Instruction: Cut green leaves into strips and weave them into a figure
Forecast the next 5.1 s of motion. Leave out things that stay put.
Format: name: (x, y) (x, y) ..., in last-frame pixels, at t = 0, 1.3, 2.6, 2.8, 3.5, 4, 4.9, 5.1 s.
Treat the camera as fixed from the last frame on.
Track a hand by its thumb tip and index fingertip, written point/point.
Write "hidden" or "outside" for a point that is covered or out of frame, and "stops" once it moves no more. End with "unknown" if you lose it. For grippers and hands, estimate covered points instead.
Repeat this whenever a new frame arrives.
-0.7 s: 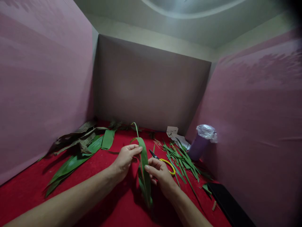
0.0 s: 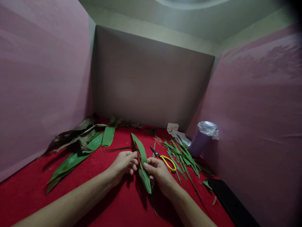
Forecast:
long split green leaf: (143, 164) (136, 134) (128, 140) (129, 141) stops
scissors with red and yellow handles: (163, 159) (159, 157) (148, 165) stops
left hand: (141, 152)/(139, 159) (139, 143)/(137, 144) (132, 144)/(131, 144) stops
right hand: (143, 163)/(144, 167) (166, 165)/(162, 163) (147, 169)/(146, 173) (145, 169)/(146, 173) (144, 170)/(145, 172) (143, 171)/(146, 174) (142, 171)/(146, 171) (141, 171)/(146, 171)

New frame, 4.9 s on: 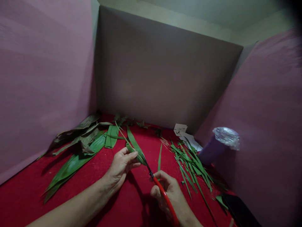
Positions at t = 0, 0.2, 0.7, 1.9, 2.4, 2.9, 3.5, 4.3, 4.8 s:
long split green leaf: (135, 148) (135, 147) (135, 147) (138, 149) (138, 150) (138, 153) (139, 154) stops
left hand: (139, 153)/(138, 151) (140, 153)/(137, 151) (139, 152)/(137, 151) (141, 154)/(140, 152) (141, 155)/(140, 154) (139, 153)/(138, 155) (142, 155)/(142, 157) (144, 158)/(143, 159) (144, 159)/(143, 160)
right hand: (150, 187)/(153, 183) (148, 187)/(153, 183) (153, 188)/(151, 184) (152, 191)/(150, 187) (148, 189)/(149, 185) (146, 190)/(148, 186) (146, 193)/(148, 186) (148, 192)/(148, 186) (149, 192)/(150, 184)

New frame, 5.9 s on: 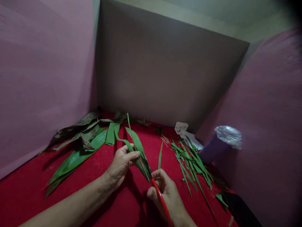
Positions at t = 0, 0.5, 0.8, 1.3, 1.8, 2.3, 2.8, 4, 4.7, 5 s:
long split green leaf: (139, 154) (140, 155) (140, 154) (140, 155) (142, 156) (144, 159) (144, 159) (146, 163) (141, 159) (142, 158)
left hand: (141, 152)/(140, 149) (142, 152)/(140, 148) (142, 153)/(141, 148) (143, 153)/(141, 148) (145, 155)/(142, 149) (147, 159)/(144, 151) (147, 160)/(144, 150) (150, 167)/(146, 150) (142, 152)/(137, 149) (143, 154)/(139, 146)
right hand: (146, 189)/(151, 181) (149, 191)/(151, 182) (150, 191)/(153, 181) (145, 190)/(151, 177) (147, 188)/(151, 183) (148, 193)/(150, 182) (149, 189)/(150, 184) (151, 188)/(152, 184) (147, 198)/(150, 188) (146, 198)/(149, 186)

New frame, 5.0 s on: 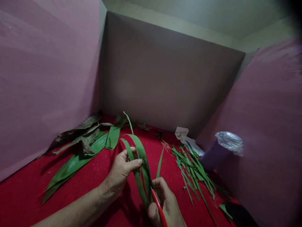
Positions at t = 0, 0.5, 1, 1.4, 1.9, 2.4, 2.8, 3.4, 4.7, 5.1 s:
left hand: (144, 159)/(140, 151) (145, 161)/(140, 146) (146, 164)/(141, 147) (148, 168)/(144, 149) (151, 174)/(143, 151) (148, 162)/(146, 159) (144, 157)/(144, 159) (145, 160)/(143, 157) (146, 171)/(147, 160) (150, 172)/(148, 163)
right hand: (147, 207)/(149, 193) (149, 205)/(149, 196) (152, 205)/(151, 194) (147, 205)/(150, 194) (148, 200)/(151, 190) (147, 205)/(150, 194) (148, 206)/(151, 195) (154, 209)/(150, 195) (148, 209)/(151, 196) (151, 205)/(149, 194)

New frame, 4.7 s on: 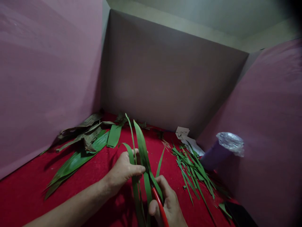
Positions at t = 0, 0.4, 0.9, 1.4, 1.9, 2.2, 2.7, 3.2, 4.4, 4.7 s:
long split green leaf: (144, 165) (145, 167) (144, 165) (145, 165) (146, 168) (145, 165) (144, 166) (146, 168) stops
left hand: (147, 169)/(148, 159) (151, 170)/(149, 162) (145, 161)/(149, 153) (149, 169)/(151, 155) (151, 174)/(152, 158) (146, 158)/(149, 156) (147, 163)/(150, 153) (152, 174)/(152, 162) (153, 170)/(150, 157) (147, 160)/(148, 155)
right hand: (149, 205)/(151, 194) (152, 202)/(150, 192) (149, 204)/(150, 193) (150, 206)/(150, 192) (151, 199)/(150, 191) (149, 203)/(149, 192) (148, 203)/(150, 193) (152, 200)/(149, 190) (152, 198)/(150, 191) (149, 196)/(150, 192)

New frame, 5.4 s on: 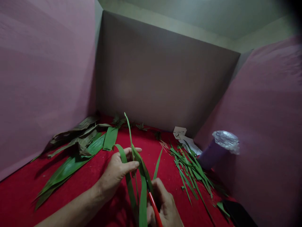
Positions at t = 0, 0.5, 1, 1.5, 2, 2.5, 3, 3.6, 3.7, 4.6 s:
long split green leaf: (141, 173) (141, 175) (138, 175) (140, 178) (141, 179) (141, 180) (141, 182) (136, 180) (133, 176) (146, 174)
scissors with red and yellow handles: (151, 197) (151, 197) (151, 197) (152, 197) (152, 197) (152, 196) (161, 183) (162, 161) (162, 160) (167, 166)
left hand: (140, 162)/(142, 150) (143, 169)/(145, 154) (140, 160)/(141, 152) (144, 167)/(144, 154) (146, 170)/(145, 154) (146, 171)/(146, 155) (148, 174)/(145, 153) (138, 158)/(136, 151) (135, 155)/(134, 149) (148, 173)/(146, 170)
right hand: (140, 207)/(148, 198) (142, 206)/(148, 197) (140, 207)/(147, 199) (141, 207)/(147, 196) (140, 206)/(147, 196) (141, 207)/(147, 196) (153, 181)/(158, 183) (164, 165)/(163, 164) (160, 167)/(157, 169) (142, 178)/(146, 183)

